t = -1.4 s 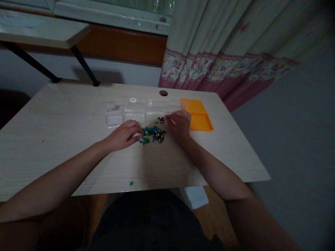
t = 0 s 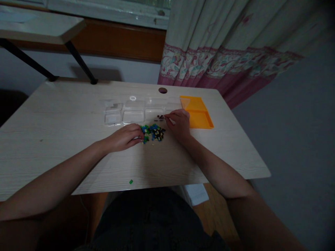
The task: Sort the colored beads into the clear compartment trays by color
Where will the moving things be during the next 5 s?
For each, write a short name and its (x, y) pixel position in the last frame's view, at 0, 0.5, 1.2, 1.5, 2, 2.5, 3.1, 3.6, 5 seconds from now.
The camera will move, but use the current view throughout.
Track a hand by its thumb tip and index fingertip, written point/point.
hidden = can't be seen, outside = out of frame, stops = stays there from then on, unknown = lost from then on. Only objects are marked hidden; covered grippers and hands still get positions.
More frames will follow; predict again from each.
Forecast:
small dark bead: (143, 139) (142, 129) (145, 131) (145, 131) (150, 125) (162, 114) hidden hidden hidden
left hand: (142, 140)/(143, 141) (142, 130)/(141, 133) (144, 130)/(141, 133) (144, 130)/(141, 133) (143, 128)/(145, 127) (143, 129)/(145, 127) (144, 130)/(145, 129) (145, 136)/(147, 131) (147, 141)/(147, 139)
right hand: (165, 117)/(164, 117) (152, 132)/(149, 128) (147, 135)/(145, 133) (148, 135)/(145, 133) (154, 127)/(152, 126) (163, 115)/(163, 115) (165, 114)/(164, 115) (163, 116)/(162, 116) (160, 118)/(160, 118)

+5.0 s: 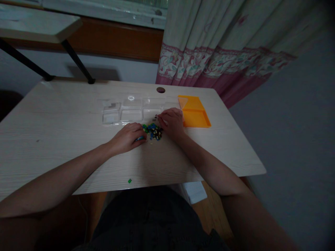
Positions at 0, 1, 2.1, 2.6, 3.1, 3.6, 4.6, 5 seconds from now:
small dark bead: (146, 138) (142, 127) (144, 131) (148, 124) (161, 114) hidden hidden hidden
left hand: (145, 140)/(145, 139) (140, 127)/(139, 131) (142, 130)/(139, 136) (142, 129)/(141, 134) (143, 132)/(143, 134) (143, 132)/(143, 134) (140, 133)/(143, 132) (140, 134)/(144, 132)
right hand: (159, 118)/(158, 118) (147, 136)/(143, 131) (146, 135)/(142, 134) (152, 126)/(149, 125) (163, 114)/(162, 115) (162, 114)/(162, 116) stops

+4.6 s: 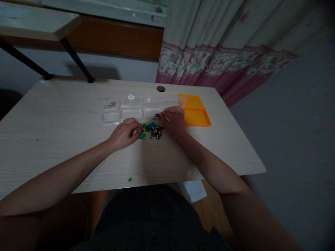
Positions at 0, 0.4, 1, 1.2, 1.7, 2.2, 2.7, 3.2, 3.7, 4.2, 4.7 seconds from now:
small dark bead: hidden hidden hidden hidden (140, 129) (138, 126) (140, 128) (140, 128) (144, 127) (145, 128) (158, 115)
left hand: (140, 132)/(143, 131) (140, 133)/(144, 131) (142, 131)/(143, 130) (141, 131)/(142, 130) (140, 130)/(140, 130) (138, 128)/(139, 128) (139, 130)/(142, 129) (141, 129)/(140, 129) (144, 127)/(143, 130) (145, 128)/(143, 132) (139, 123)/(141, 127)
right hand: (162, 115)/(161, 117) (161, 115)/(160, 116) (160, 115)/(160, 116) (160, 115)/(160, 117) (160, 116)/(160, 117) (160, 116)/(160, 117) (160, 116)/(159, 118) (159, 117)/(158, 118) (147, 134)/(143, 128) (147, 134)/(144, 130) (159, 117)/(158, 117)

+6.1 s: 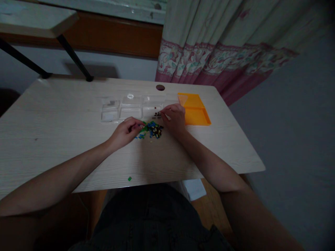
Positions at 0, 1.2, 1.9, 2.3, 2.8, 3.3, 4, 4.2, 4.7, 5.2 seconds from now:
small dark bead: hidden hidden hidden (145, 130) (144, 124) (145, 126) (162, 110) hidden hidden hidden
right hand: (161, 113)/(161, 113) (159, 115)/(158, 116) (158, 115)/(158, 116) (158, 116)/(158, 116) (150, 126)/(148, 122) (147, 129)/(146, 127) (163, 112)/(162, 112) (164, 110)/(164, 110) (163, 111)/(162, 111) (162, 111)/(162, 112)

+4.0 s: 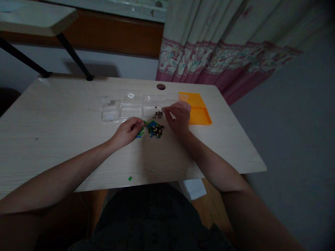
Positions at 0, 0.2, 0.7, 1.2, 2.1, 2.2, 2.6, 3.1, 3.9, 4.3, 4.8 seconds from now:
small dark bead: hidden hidden hidden hidden hidden hidden (144, 128) (141, 124) (143, 129) (156, 114) (160, 111)
left hand: (144, 125)/(144, 127) (144, 125)/(145, 126) (143, 126)/(145, 125) (145, 131)/(149, 127) (145, 134)/(146, 133) (145, 134)/(145, 133) (144, 128)/(143, 128) (141, 124)/(141, 119) (143, 127)/(146, 123) stops
right hand: (163, 111)/(162, 112) (165, 109)/(165, 110) (164, 111)/(163, 111) (163, 111)/(162, 112) (162, 112)/(162, 113) (162, 112)/(162, 113) (161, 113)/(161, 114) (149, 129)/(145, 124) (147, 134)/(142, 134) (158, 117)/(155, 115) (162, 112)/(160, 111)

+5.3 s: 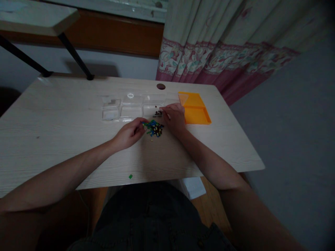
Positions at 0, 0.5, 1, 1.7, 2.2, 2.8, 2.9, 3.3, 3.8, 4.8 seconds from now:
small dark bead: hidden hidden hidden hidden (148, 129) (144, 124) (142, 122) (144, 124) (145, 124) (161, 109)
left hand: (145, 130)/(149, 123) (150, 139)/(158, 130) (150, 139)/(157, 132) (146, 133)/(148, 128) (148, 133)/(151, 130) (142, 124)/(143, 124) (142, 122)/(142, 123) (143, 124)/(143, 125) (144, 125)/(144, 125) (141, 122)/(142, 119)
right hand: (162, 111)/(160, 110) (160, 112)/(159, 112) (160, 112)/(159, 113) (160, 113)/(159, 113) (159, 113)/(159, 114) (157, 116)/(155, 114) (154, 121)/(150, 117) (149, 128)/(145, 124) (149, 129)/(146, 126) (163, 109)/(163, 109)

